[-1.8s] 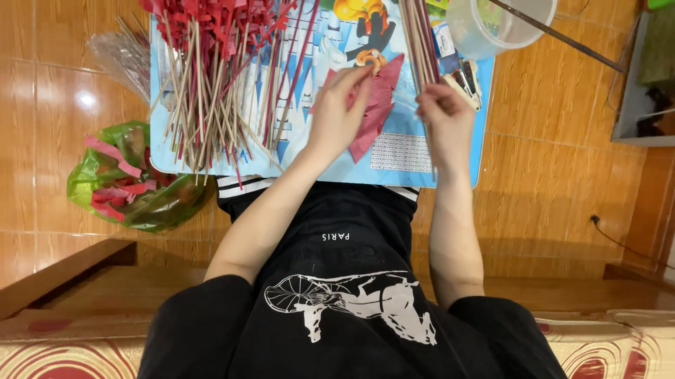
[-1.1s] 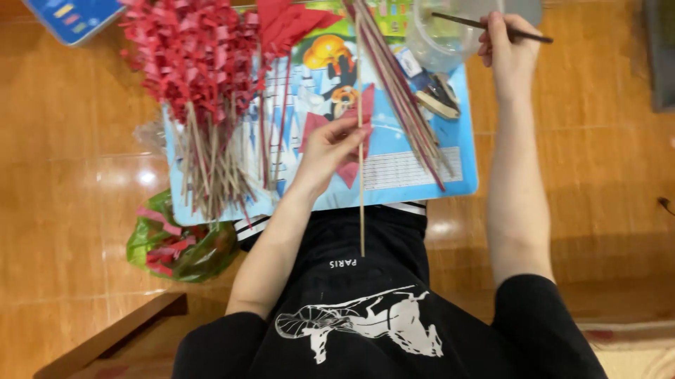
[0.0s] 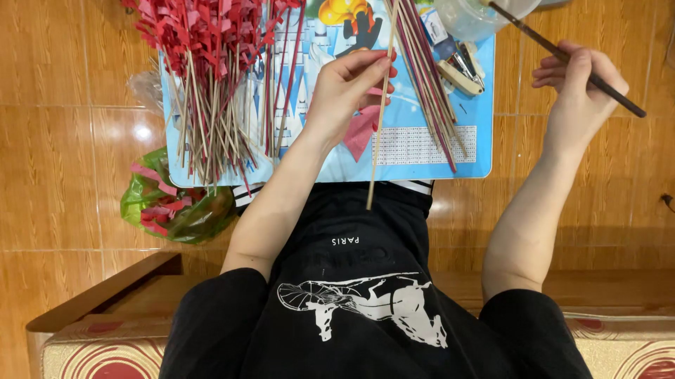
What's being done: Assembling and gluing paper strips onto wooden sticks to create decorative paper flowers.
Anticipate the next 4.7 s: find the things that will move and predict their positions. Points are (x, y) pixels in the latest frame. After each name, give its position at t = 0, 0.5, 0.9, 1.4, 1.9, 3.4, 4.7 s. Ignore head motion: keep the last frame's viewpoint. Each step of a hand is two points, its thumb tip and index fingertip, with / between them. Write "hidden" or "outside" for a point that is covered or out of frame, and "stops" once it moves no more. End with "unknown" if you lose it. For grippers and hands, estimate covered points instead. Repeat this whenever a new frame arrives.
thin wooden stick: (383, 95) (385, 100) (393, 96) (394, 90) (389, 114) (384, 109) (424, 90)
dark long-handled glue brush: (566, 58) (560, 31) (484, 55) stops
left hand: (382, 64)/(392, 57) (385, 63)/(390, 58) (385, 67)/(390, 61) (368, 63)/(374, 57) (366, 55)/(373, 46) (370, 53)/(377, 52) (377, 97)/(378, 84)
right hand: (585, 49)/(562, 47) (527, 62)/(562, 31) (390, 118)/(387, 116) (404, 97)/(395, 99) (399, 109)/(394, 110) (396, 102)/(395, 96) (397, 111)/(398, 104)

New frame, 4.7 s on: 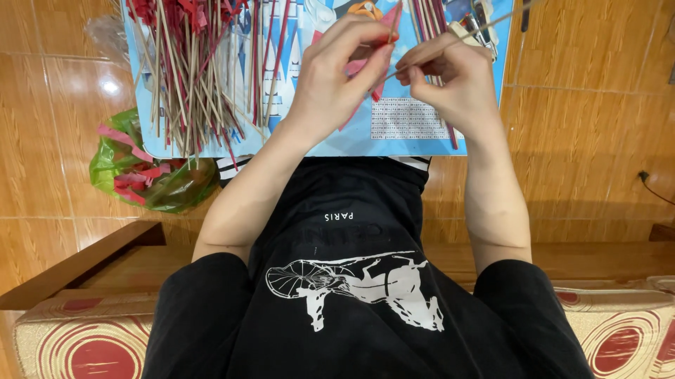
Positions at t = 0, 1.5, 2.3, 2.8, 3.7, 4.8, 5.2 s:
thin wooden stick: (443, 45) (348, 65) (405, 50) (402, 59) (401, 61) (440, 57) (434, 63)
dark long-handled glue brush: (525, 14) outside (617, 50) (604, 39) (623, 20) outside outside
pink paper triangle: (313, 65) (313, 65) (313, 65) (313, 65) (313, 65) (326, 64) (328, 48)
left hand: (390, 52)/(392, 36) (340, 42)/(339, 32) (417, 20)/(421, 9) (414, 29)/(419, 19) (414, 33)/(422, 20) (331, 40)/(326, 22) (322, 39)/(319, 37)
right hand: (407, 70)/(409, 61) outside (670, 58)/(613, 58) (642, 38)/(594, 40) (633, 17)/(623, 9) (444, 65)/(428, 64) (439, 83)/(429, 84)

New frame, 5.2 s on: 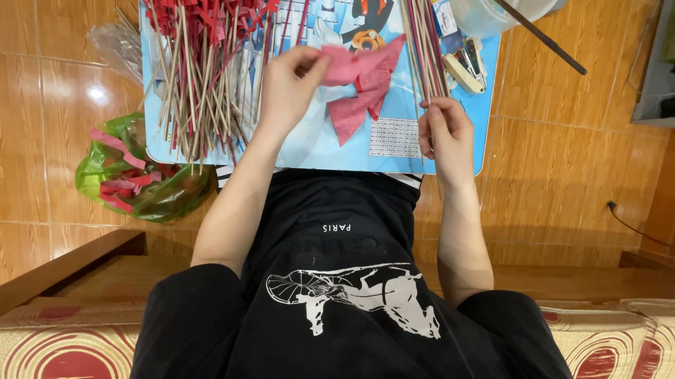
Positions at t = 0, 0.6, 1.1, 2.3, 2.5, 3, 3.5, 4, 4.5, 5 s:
thin wooden stick: (426, 89) (381, 71) (385, 76) (402, 67) (402, 67) (404, 66) (401, 76) (397, 87) (404, 74) (402, 70)
pink paper triangle: (344, 66) (363, 10) (382, 14) (419, 25) (419, 25) (426, 21) (436, 25) (427, 45) (436, 27) (429, 26)
left hand: (327, 61)/(324, 60) outside (348, 2)/outside (384, 13)/outside (382, 16)/outside (385, 22)/(394, 4) (383, 28)/(398, 13) (375, 35)/(391, 23) (386, 26)/(396, 11) (385, 28)/(392, 14)
right hand: (430, 108)/(421, 108) (405, 135)/(402, 130) (407, 134)/(406, 128) (405, 89)/(412, 64) (409, 88)/(410, 66) (414, 90)/(410, 75) (413, 97)/(408, 82) (411, 104)/(397, 93) (403, 84)/(400, 69) (407, 69)/(405, 74)

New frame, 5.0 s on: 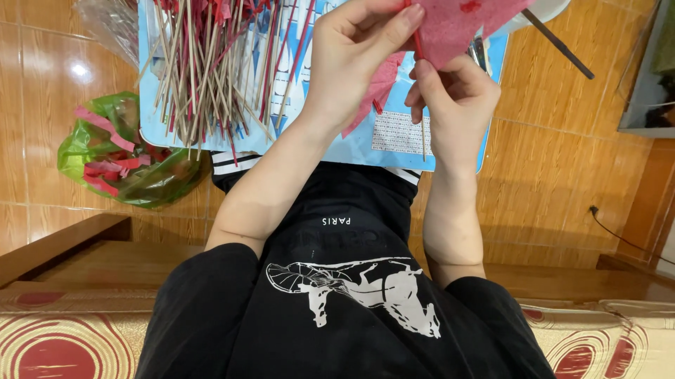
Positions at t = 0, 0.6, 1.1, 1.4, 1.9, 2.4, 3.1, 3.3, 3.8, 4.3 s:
thin wooden stick: (420, 65) (416, 72) (421, 72) (426, 72) (418, 70) (421, 68) (418, 60) (415, 58) (417, 58) (416, 86)
pink paper triangle: (454, 21) (448, 23) (454, 25) (465, 25) (445, 21) (450, 21) (423, 16) (424, 15) (429, 15) (431, 11)
left hand: (408, 19)/(416, 5) (397, 15)/outside (404, 23)/(412, 9) (410, 35)/(421, 12) (399, 14)/outside (407, 32)/(416, 15) (404, 34)/(409, 17) (409, 38)/(414, 23) (411, 41)/(411, 13) (409, 47)/(417, 33)
right hand: (423, 64)/(420, 69) (422, 79)/(413, 78) (421, 81)/(427, 84) (431, 78)/(428, 83) (420, 77)/(418, 81) (423, 73)/(416, 79) (420, 67)/(412, 68) (416, 68)/(413, 68) (420, 63)/(412, 66) (422, 57)/(409, 63)

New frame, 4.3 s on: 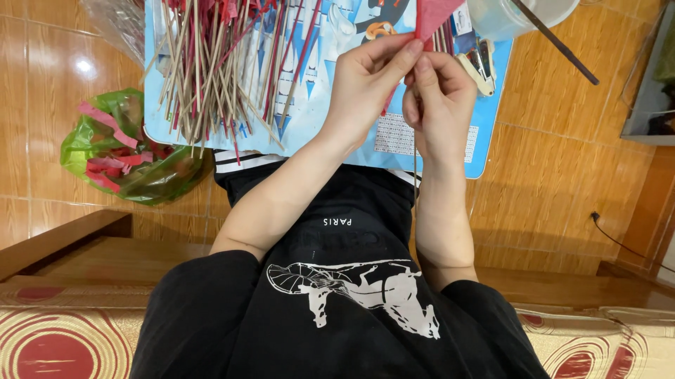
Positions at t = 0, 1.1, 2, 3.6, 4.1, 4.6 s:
thin wooden stick: (418, 89) (408, 106) hidden (387, 87) (400, 77) (427, 41)
pink paper triangle: (433, 15) (416, 15) hidden (413, 11) hidden hidden
left hand: (411, 50)/(419, 36) (391, 36)/(404, 29) (343, 83)/(353, 77) outside/(387, 2) unknown
right hand: (424, 61)/(411, 66) (413, 61)/(402, 58) (433, 53)/(424, 38) (402, 45)/(400, 24) (406, 27)/(411, 2) (413, 24)/(419, 1)

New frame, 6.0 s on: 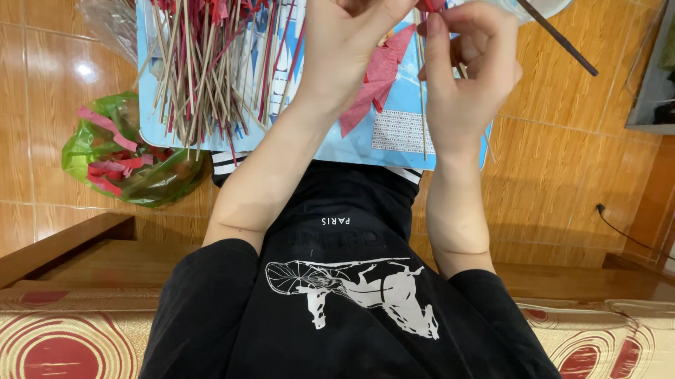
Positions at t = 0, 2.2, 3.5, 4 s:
pink paper triangle: (431, 5) (431, 7) (426, 8) (417, 7)
left hand: outside/(393, 22) outside outside outside/(384, 7)
right hand: (431, 18)/(447, 16) (431, 26)/(432, 14) (426, 44)/(427, 45) (416, 37)/(417, 26)

